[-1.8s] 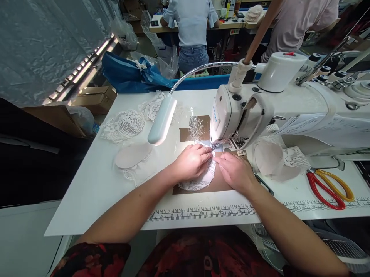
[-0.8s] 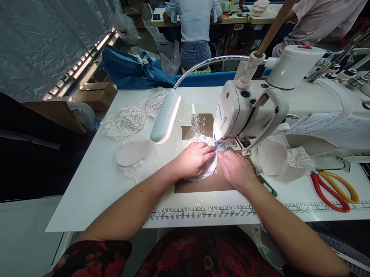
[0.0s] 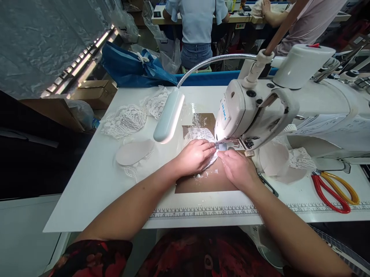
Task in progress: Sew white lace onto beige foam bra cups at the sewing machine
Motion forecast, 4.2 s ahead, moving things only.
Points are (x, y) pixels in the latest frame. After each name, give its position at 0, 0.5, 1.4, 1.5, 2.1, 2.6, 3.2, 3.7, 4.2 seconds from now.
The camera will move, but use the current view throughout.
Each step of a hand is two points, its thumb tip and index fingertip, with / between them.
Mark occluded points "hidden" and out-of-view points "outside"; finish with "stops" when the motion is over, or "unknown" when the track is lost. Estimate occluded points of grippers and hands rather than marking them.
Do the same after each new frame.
left hand: (213, 157)/(217, 151) (212, 165)/(215, 157) (208, 160)/(215, 155) (209, 161)/(216, 156) (213, 164)/(217, 158) (210, 164)/(214, 156) (205, 168)/(211, 162) (213, 165)/(211, 165) (213, 161)/(210, 162)
right hand: (226, 161)/(217, 153) (226, 159)/(217, 153) (224, 163)/(213, 158) (225, 164)/(214, 159) (230, 164)/(217, 157) (229, 160)/(219, 153) (227, 162)/(218, 158) (218, 163)/(216, 160) (221, 170)/(215, 171)

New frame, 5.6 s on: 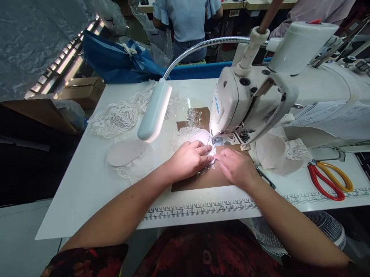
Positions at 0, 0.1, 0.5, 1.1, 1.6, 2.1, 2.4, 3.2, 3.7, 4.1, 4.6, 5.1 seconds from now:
beige foam bra cup with white lace: (195, 142) (195, 141) (196, 137) (195, 136) (190, 131) (186, 134) (177, 128) stops
beige foam bra cup with white lace: (127, 153) (127, 153) (127, 153) (127, 153) (127, 153) (127, 153) (120, 158) (207, 168) (211, 171) (206, 167) (199, 162) (198, 162)
left hand: (211, 162)/(213, 160) (211, 162)/(214, 159) (211, 156)/(213, 150) (210, 155)/(212, 148) (207, 146)/(208, 140) (196, 141)/(195, 131) (138, 137)/(129, 135) (204, 152)/(210, 144) (215, 162)/(214, 157) (210, 162)/(212, 147) (201, 158)/(210, 151) (210, 166)/(210, 157)
right hand: (222, 160)/(214, 158) (223, 160)/(214, 157) (223, 155)/(214, 148) (222, 158)/(214, 153) (222, 155)/(212, 149) (221, 157)/(214, 152) (221, 159)/(213, 156) (217, 166)/(216, 169) (217, 162)/(215, 159) (215, 160)/(214, 152) (222, 154)/(215, 151) (225, 155)/(216, 151)

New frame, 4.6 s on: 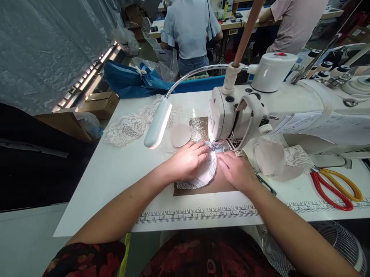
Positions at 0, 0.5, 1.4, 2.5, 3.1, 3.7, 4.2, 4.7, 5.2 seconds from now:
beige foam bra cup with white lace: (199, 168) (199, 168) (198, 165) (198, 163) (199, 156) (197, 153) (198, 152) stops
left hand: (201, 164)/(210, 158) (210, 172)/(210, 163) (207, 166)/(210, 157) (209, 164)/(214, 156) (208, 159)/(214, 154) (206, 160)/(209, 151) (205, 160)/(202, 163) (207, 165)/(209, 160) (209, 168)/(213, 157)

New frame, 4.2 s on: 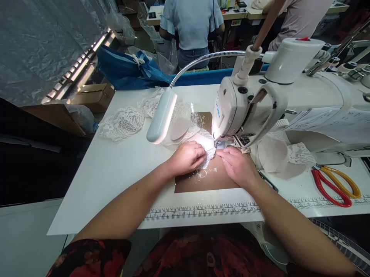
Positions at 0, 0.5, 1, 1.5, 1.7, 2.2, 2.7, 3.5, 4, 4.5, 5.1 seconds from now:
beige foam bra cup with white lace: (199, 148) (200, 147) (199, 145) (201, 145) (201, 146) (200, 145) (200, 145) (200, 144) (200, 140) (197, 137) (197, 145)
left hand: (207, 156)/(204, 159) (209, 161)/(211, 157) (212, 164)/(215, 153) (204, 164)/(213, 161) (203, 166)/(213, 162) (206, 168)/(215, 164) (206, 167)/(213, 166) (209, 160)/(216, 152) (209, 157)/(216, 151) (209, 153)/(214, 148) (209, 158)/(206, 145)
right hand: (226, 158)/(216, 155) (226, 162)/(214, 157) (227, 160)/(215, 153) (226, 166)/(215, 165) (225, 168)/(214, 167) (225, 169)/(214, 169) (225, 170)/(215, 170) (226, 168)/(217, 169) (229, 164)/(217, 160) (230, 160)/(216, 152) (229, 160)/(220, 154)

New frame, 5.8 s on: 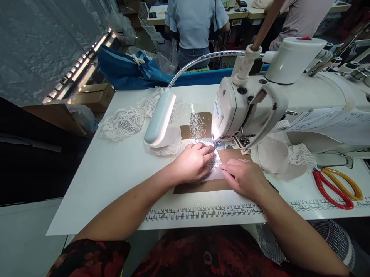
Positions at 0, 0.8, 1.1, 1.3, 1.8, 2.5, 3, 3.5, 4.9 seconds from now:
beige foam bra cup with white lace: (202, 162) (199, 149) (196, 145) (194, 143) (184, 142) (198, 185) (195, 193) hidden (192, 199)
black thread snips: (272, 187) (272, 187) (272, 187) (272, 187) (265, 178) (257, 167) (243, 180) (208, 178) (217, 171)
left hand: (210, 166)/(215, 157) (206, 155)/(212, 151) (203, 149)/(210, 144) (202, 149)/(209, 142) (200, 148)/(202, 142) (206, 174)/(206, 149) (207, 175)/(204, 174) unknown
right hand: (225, 169)/(220, 168) (223, 165)/(215, 161) (219, 159)/(212, 152) (219, 159)/(213, 151) (231, 169)/(223, 160) (263, 174)/(255, 163) (241, 180)/(230, 165) (209, 177)/(205, 174) (217, 172)/(214, 171)

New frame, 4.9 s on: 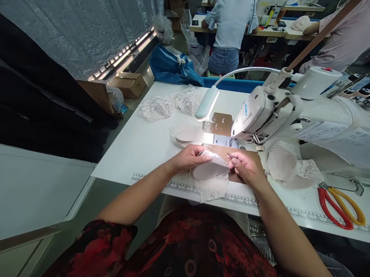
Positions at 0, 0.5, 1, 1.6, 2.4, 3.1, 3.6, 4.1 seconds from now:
beige foam bra cup with white lace: (188, 135) (191, 137) (197, 158) (199, 161) (200, 166) (200, 168) stops
beige foam bra cup with white lace: (209, 172) (209, 167) (231, 182) (230, 177) stops
black thread snips: (232, 157) (219, 167) (243, 170) (223, 153) (222, 153) (223, 156) (221, 154) (224, 146)
left hand: (215, 159)/(212, 161) (201, 135)/(199, 130) (207, 145)/(204, 146) (212, 156)/(215, 143) (217, 157)/(214, 161) (218, 160)/(209, 162) (217, 162)/(209, 163) (217, 161)/(214, 162)
right hand: (231, 159)/(227, 161) (220, 174)/(209, 171) (232, 171)/(228, 167) (216, 156)/(218, 161) (220, 157)/(216, 152) (219, 158)/(217, 157) (216, 157)/(216, 157) (222, 149)/(221, 148)

